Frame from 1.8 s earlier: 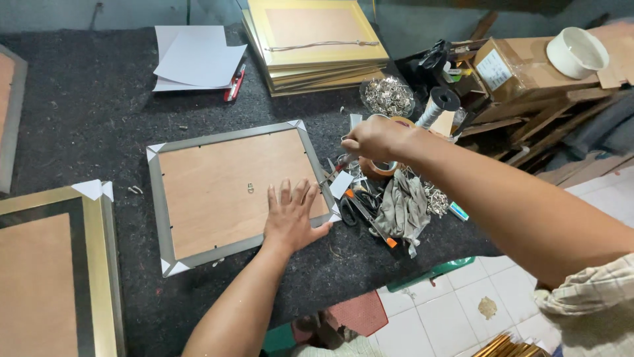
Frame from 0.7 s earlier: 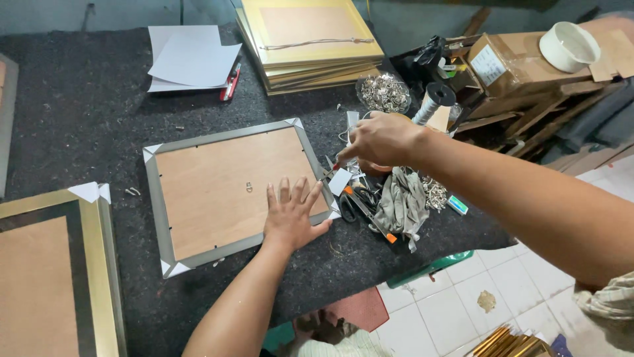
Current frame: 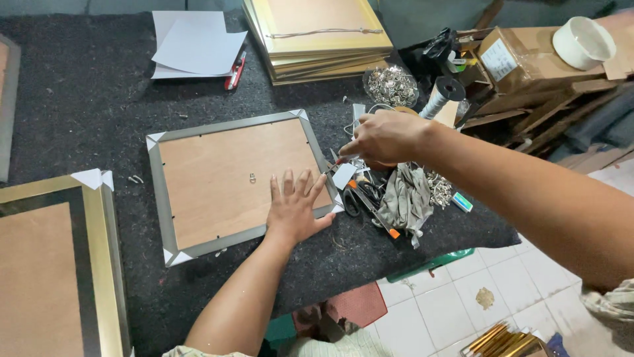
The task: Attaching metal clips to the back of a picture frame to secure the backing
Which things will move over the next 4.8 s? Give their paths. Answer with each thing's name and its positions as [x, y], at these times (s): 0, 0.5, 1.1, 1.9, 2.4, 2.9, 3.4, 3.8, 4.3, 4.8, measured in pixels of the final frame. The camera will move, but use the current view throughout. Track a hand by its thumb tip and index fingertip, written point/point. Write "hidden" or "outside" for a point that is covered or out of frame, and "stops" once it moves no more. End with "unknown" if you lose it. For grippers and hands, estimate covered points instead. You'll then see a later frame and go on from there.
right hand: [360, 153]/[349, 155] [358, 148]/[369, 138] [346, 133]/[367, 138] [372, 152]/[372, 142] [347, 154]/[342, 157] [347, 153]/[343, 164] [362, 148]/[350, 150] [339, 144]/[354, 144] [346, 150]/[351, 156] [363, 154]/[355, 149]

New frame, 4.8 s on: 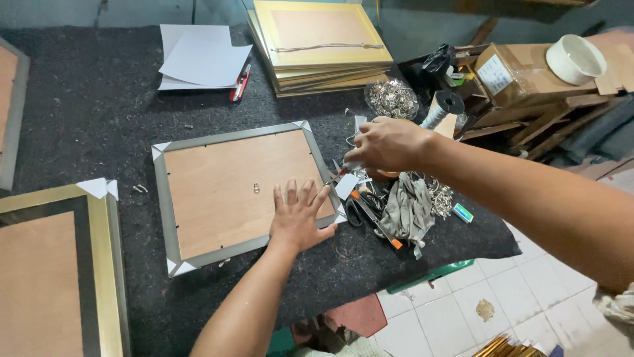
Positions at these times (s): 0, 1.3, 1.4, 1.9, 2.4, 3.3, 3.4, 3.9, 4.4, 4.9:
screwdriver with clear and red handle: [350, 167] [347, 162] [349, 165] [357, 166] [356, 165] [362, 163] [362, 163] [362, 157] [360, 155] [356, 161]
right hand: [365, 165]/[358, 160] [356, 152]/[350, 151] [354, 159]/[356, 160] [370, 169]/[368, 159] [357, 157]/[364, 162] [377, 165]/[363, 164] [364, 165]/[365, 168] [370, 148]/[360, 160] [351, 141]/[372, 142] [349, 157]/[353, 164]

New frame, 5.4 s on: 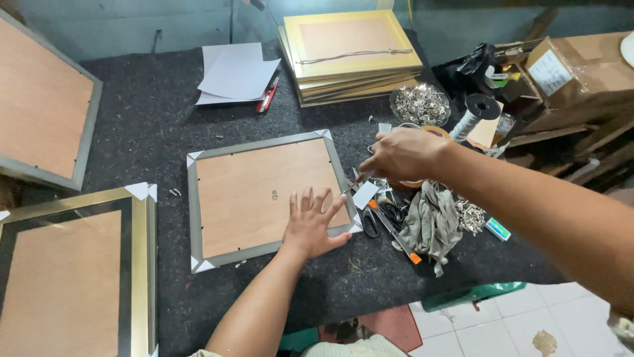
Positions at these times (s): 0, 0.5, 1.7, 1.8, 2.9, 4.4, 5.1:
right hand: [375, 172]/[373, 174] [398, 176]/[377, 168] [366, 165]/[385, 165] [376, 174]/[382, 164] [358, 156]/[373, 164] [361, 158]/[370, 162] [382, 176]/[381, 174]

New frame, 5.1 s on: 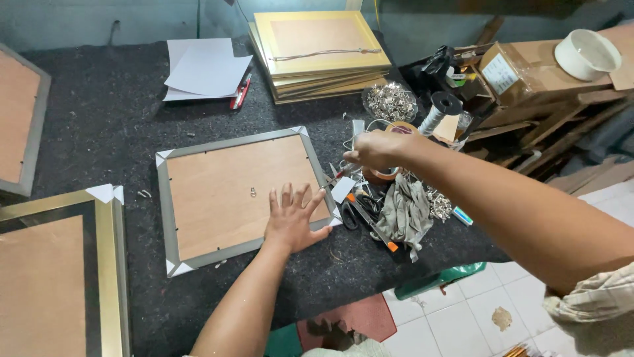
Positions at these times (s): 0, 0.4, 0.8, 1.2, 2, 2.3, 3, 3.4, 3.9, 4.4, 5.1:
right hand: [361, 168]/[360, 166] [358, 169]/[345, 172] [343, 161]/[358, 164] [347, 170]/[346, 177] [342, 166]/[337, 171] [349, 162]/[365, 173] [368, 177]/[358, 160] [353, 161]/[360, 169] [350, 164]/[348, 167] [343, 166]/[335, 162] [356, 178]/[348, 175]

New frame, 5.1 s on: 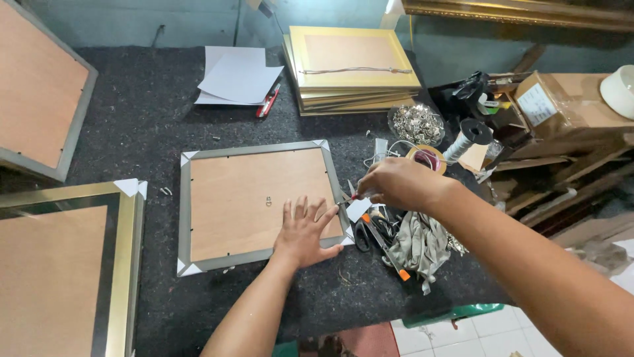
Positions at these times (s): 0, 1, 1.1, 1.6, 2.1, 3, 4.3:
right hand: [369, 201]/[362, 196] [364, 187]/[362, 191] [355, 185]/[359, 190] [365, 188]/[373, 187] [369, 192]/[362, 192] [371, 174]/[386, 185] [358, 189]/[360, 191]

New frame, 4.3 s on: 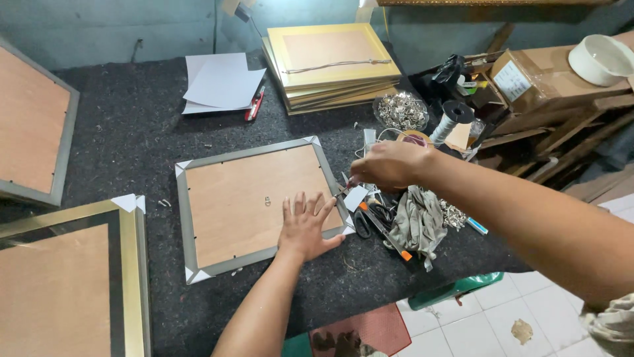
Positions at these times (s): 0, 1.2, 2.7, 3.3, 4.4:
right hand: [356, 177]/[358, 179] [370, 170]/[363, 172] [360, 177]/[357, 176] [367, 169]/[360, 169] [366, 166]/[384, 172]

